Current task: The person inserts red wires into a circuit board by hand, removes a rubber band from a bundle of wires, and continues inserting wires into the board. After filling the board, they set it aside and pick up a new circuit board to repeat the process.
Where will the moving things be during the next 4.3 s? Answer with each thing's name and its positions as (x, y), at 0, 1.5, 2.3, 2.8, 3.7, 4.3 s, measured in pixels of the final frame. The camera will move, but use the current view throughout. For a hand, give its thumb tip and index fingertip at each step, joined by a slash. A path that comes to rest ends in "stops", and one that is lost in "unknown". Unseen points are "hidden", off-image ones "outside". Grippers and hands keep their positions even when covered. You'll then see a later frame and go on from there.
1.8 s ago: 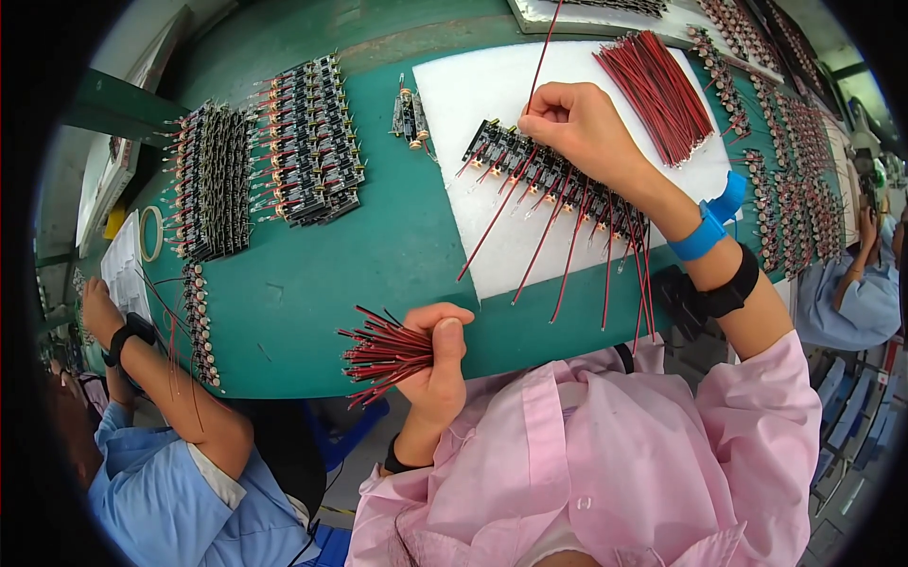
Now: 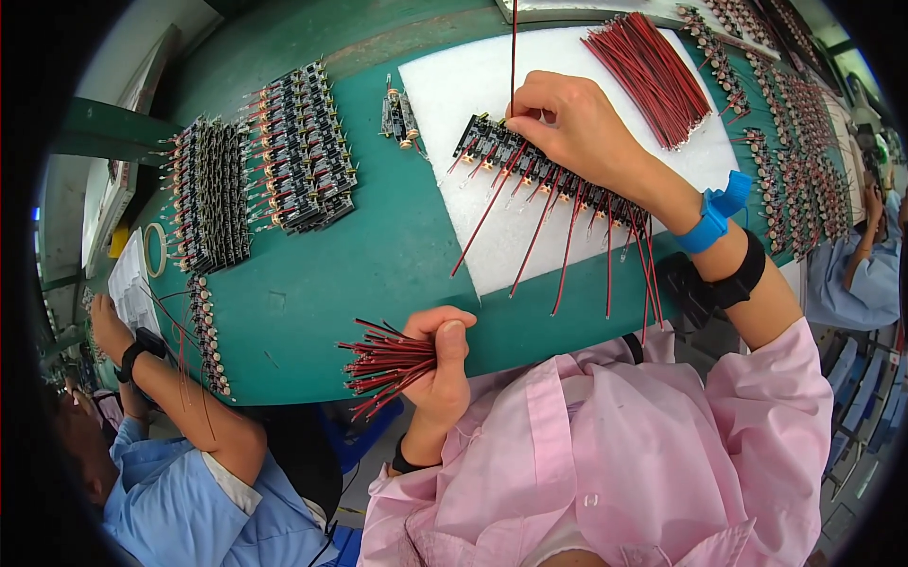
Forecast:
handheld bundle of red and black wires: hidden (352, 318) (311, 22) (377, 42) (404, 40) (322, 60)
single red wire: (514, 54) hidden (471, 172) stops
single red wire: hidden hidden outside (459, 6) outside (496, 38)
right hand: (519, 119)/(525, 114) (483, 256)/(507, 242) (438, 41)/(469, 64) (457, 26)/(470, 43) (465, 63)/(487, 73) (493, 114)/(508, 119)

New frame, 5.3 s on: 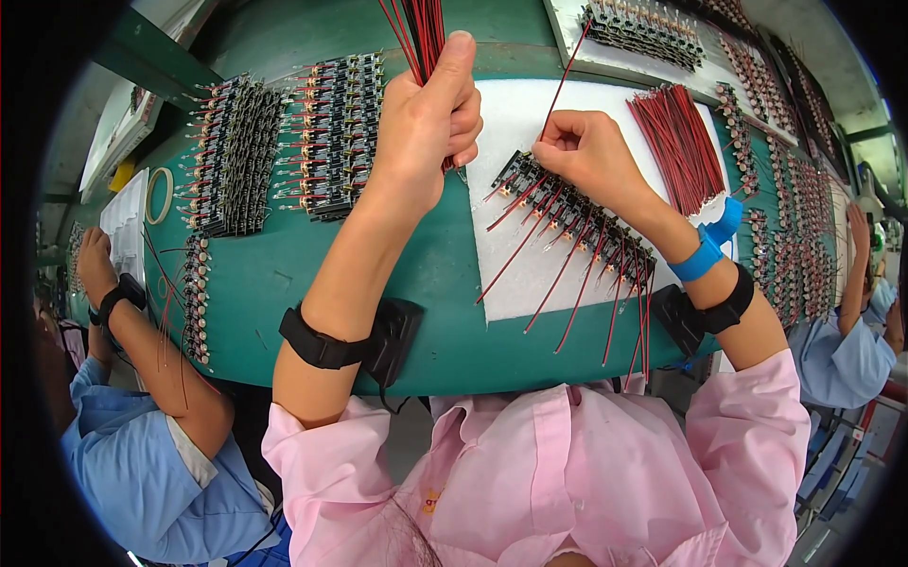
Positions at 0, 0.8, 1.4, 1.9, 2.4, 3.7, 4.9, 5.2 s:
handheld bundle of red and black wires: (427, 60) (430, 61) (432, 61) (434, 61) (436, 61) (440, 59) stops
single red wire: (565, 79) (575, 84) (572, 85) (577, 82) (580, 83) (589, 90) (579, 92) (572, 87)

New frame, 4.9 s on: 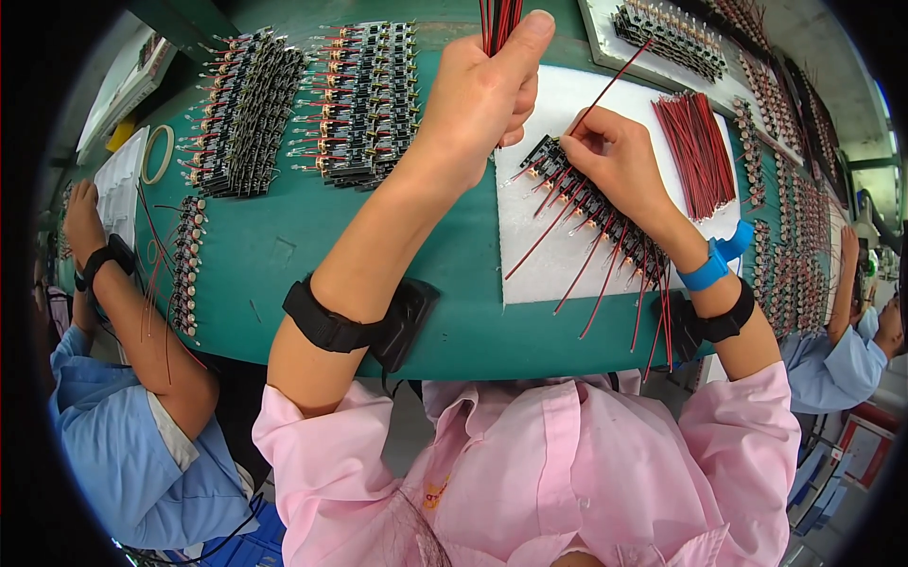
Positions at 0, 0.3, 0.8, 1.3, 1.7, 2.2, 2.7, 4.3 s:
handheld bundle of red and black wires: (499, 31) (499, 31) (488, 23) (489, 6) (531, 29) (470, 30) (358, 313) (411, 172)
left hand: (548, 17)/(501, 88) (541, 13)/(507, 86) (539, 7)/(496, 80) (543, 1)/(491, 70) (560, 48)/(520, 96) (496, 61)/(466, 109) (398, 280)/(405, 315) (465, 196)/(468, 179)
right hand: (567, 141)/(578, 143) (569, 142)/(577, 141) (581, 153)/(576, 151) (582, 144)/(581, 144) (697, 207)/(693, 222) (653, 302)/(644, 298) (658, 308)/(642, 280) (656, 286)/(640, 276)

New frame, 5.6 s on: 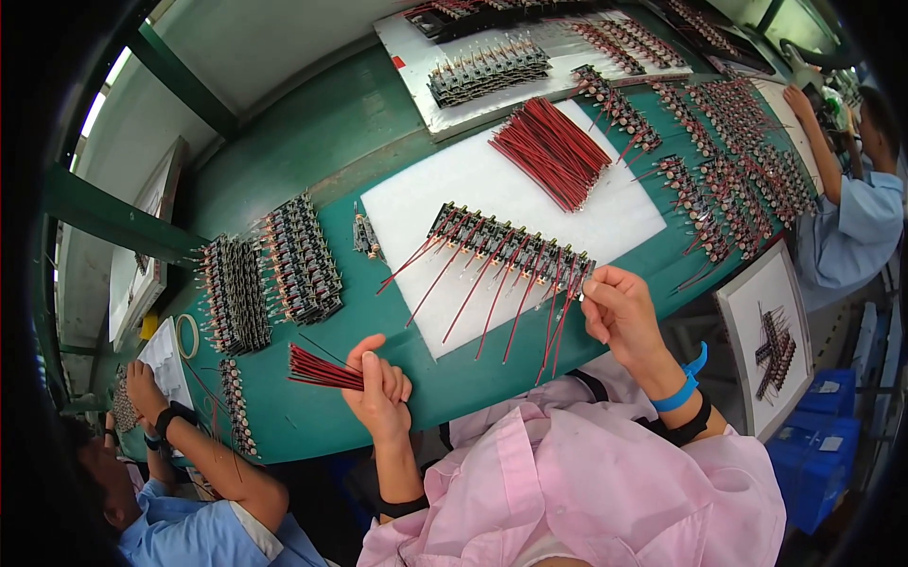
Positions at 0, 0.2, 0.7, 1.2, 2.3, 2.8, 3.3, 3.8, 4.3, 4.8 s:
handheld bundle of red and black wires: (333, 373) (333, 375) (354, 395) (300, 317) (269, 174) (267, 84) (311, 128) (326, 206) (358, 267) (364, 335)
circuit board strip with long red wires: (512, 247) (505, 250) (491, 262) (481, 292) (426, 156) (372, 57) (457, 162) (498, 261) (552, 301) (536, 337)
left hand: (367, 354)/(381, 340) (364, 354)/(379, 342) (373, 369)/(395, 385) (337, 310)/(353, 322) (328, 185)/(314, 212) (312, 90)/(298, 105) (356, 151)/(338, 171) (386, 239)/(371, 258) (427, 289)/(419, 310) (426, 344)/(426, 356)
right hand: (590, 283)/(595, 295) (589, 287)/(594, 300) (572, 287)/(578, 299) (579, 282)/(588, 293) (585, 274)/(574, 283) (568, 315)/(560, 319) (603, 226)/(595, 241) (625, 267)/(623, 288) (675, 299)/(675, 321) (634, 323)/(640, 341)

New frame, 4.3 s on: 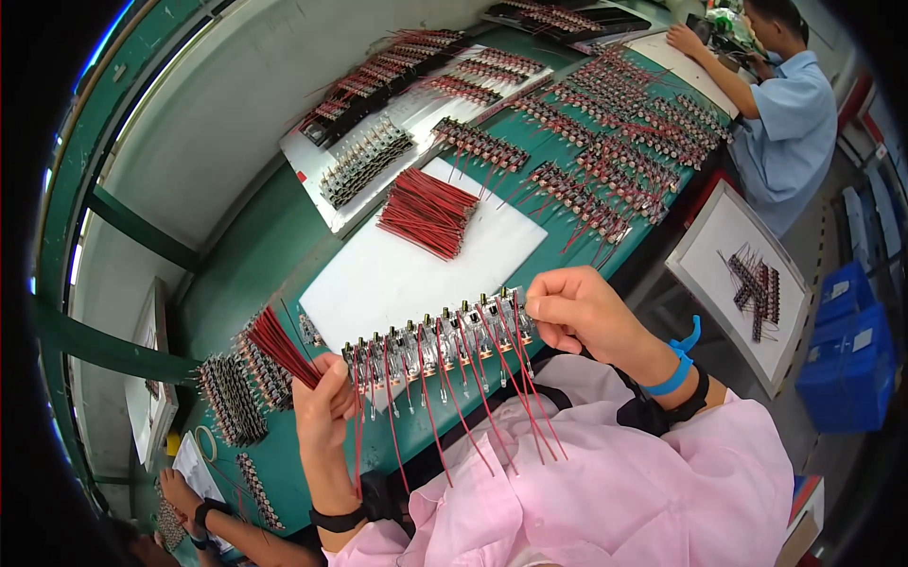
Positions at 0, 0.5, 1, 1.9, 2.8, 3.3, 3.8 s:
handheld bundle of red and black wires: (289, 356) (317, 405) (323, 408) (315, 403) (332, 386) (360, 371) (414, 320)
circuit board strip with long red wires: (437, 342) (443, 373) (441, 372) (437, 357) (658, 194) (783, 180) (726, 108)
left hand: (340, 360)/(342, 376) (365, 401)/(369, 410) (365, 402)/(372, 415) (355, 393)/(369, 403) (367, 368)/(374, 391) (393, 352)/(399, 380) (448, 303)/(451, 329)
right hand: (532, 304)/(541, 323) (514, 337)/(528, 350) (513, 334)/(529, 344) (522, 314)/(537, 325) (738, 220)/(738, 231) (825, 221)/(820, 227) (761, 129)/(760, 135)

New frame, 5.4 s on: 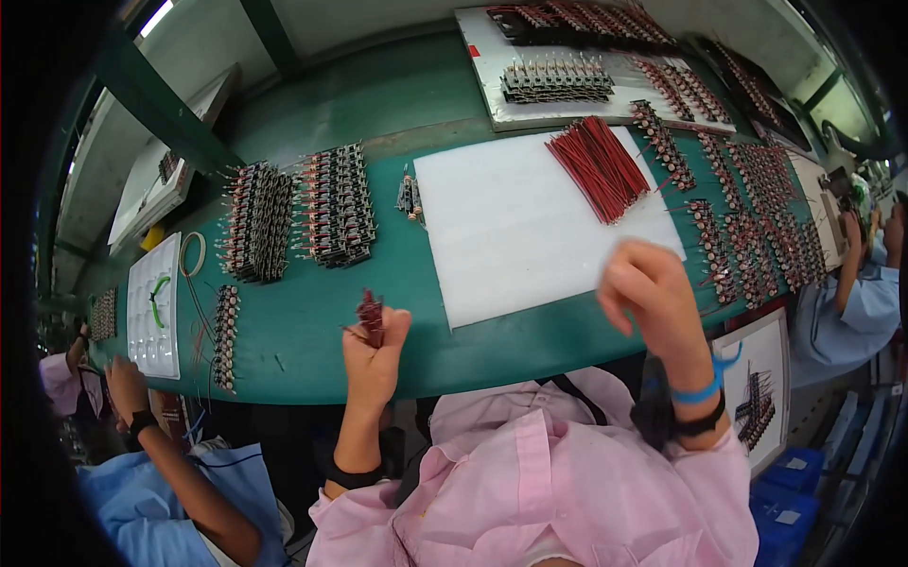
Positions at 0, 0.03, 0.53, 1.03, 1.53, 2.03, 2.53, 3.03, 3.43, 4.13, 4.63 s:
handheld bundle of red and black wires: (372, 320) (383, 312) (495, 62) (495, 55) (442, 58) (426, 301) (515, 288) (437, 176) (470, 159) (442, 182) (426, 205)
circuit board strip with short leads: (556, 72) (556, 72) (556, 72) (559, 78) (534, 82) (483, 231) (513, 229) (522, 228) (518, 230) (513, 245) (513, 254)
left hand: (400, 305)/(395, 339) (398, 304)/(392, 339) (501, 93)/(487, 115) (502, 79)/(492, 90) (466, 89)/(459, 111) (471, 319)/(484, 315) (555, 300)/(567, 295) (454, 206)/(452, 209) (459, 181)/(439, 200) (442, 210)/(425, 233) (438, 231)/(434, 238)
right hand: (643, 257)/(646, 279) (592, 243)/(598, 264) (621, 69)/(623, 78) (608, 79)/(610, 80) (606, 60)/(603, 66) (497, 164)/(490, 158) (483, 179)/(469, 176) (591, 287)/(594, 278) (558, 298)/(581, 277) (568, 298)/(586, 285) (578, 305)/(589, 287)

